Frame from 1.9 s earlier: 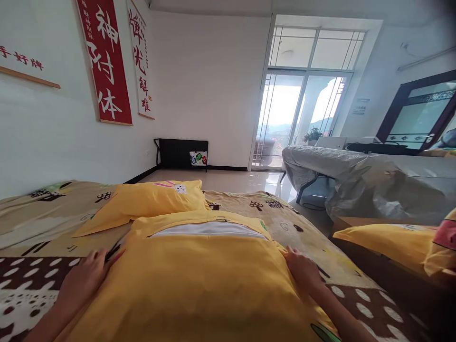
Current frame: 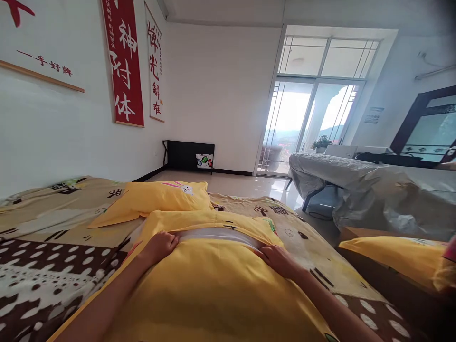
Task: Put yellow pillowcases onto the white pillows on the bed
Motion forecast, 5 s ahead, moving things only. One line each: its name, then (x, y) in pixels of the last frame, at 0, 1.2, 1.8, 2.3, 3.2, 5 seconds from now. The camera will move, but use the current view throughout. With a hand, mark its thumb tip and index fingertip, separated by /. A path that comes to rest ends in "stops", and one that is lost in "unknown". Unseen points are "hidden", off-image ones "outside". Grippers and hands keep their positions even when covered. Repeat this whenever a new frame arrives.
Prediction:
pillow in yellow bunny pillowcase: (210, 285) (195, 256) (197, 257) (197, 255) (190, 260) (212, 263)
left hand: (180, 238)/(172, 254) (155, 230)/(160, 232) (157, 226)/(163, 229) (160, 227)/(160, 233) (152, 220)/(151, 226) (151, 225)/(147, 230)
right hand: (254, 252)/(262, 265) (167, 236)/(167, 239) (163, 230)/(163, 232) (166, 226)/(165, 231) (212, 224)/(217, 228) (281, 229)/(280, 230)

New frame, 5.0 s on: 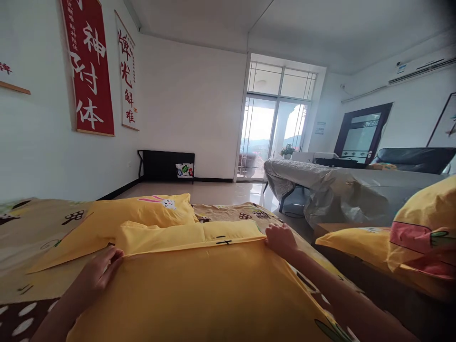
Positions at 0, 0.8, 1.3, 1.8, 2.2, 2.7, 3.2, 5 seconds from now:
pillow in yellow bunny pillowcase: (203, 290) (201, 288) (201, 293) (202, 299) (205, 282) (202, 292) (206, 279) (204, 308)
left hand: (124, 257)/(119, 264) (149, 270)/(151, 261) unknown
right hand: (268, 237)/(268, 237) (258, 258)/(254, 250) unknown

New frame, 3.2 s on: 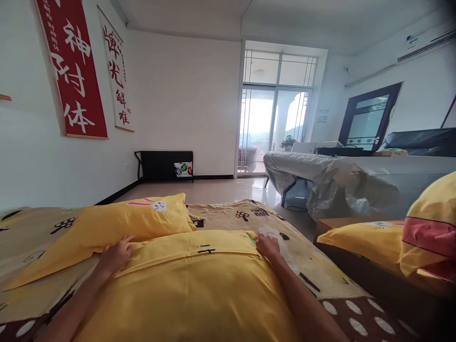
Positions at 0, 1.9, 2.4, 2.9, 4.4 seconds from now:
pillow in yellow bunny pillowcase: (192, 290) (186, 327) (187, 314) (143, 264) (186, 313)
left hand: (131, 243)/(134, 237) outside/(134, 311) unknown
right hand: (250, 233)/(252, 236) (254, 308)/(252, 279) outside/(308, 325) (310, 185)/(307, 186) (230, 243)/(230, 241)

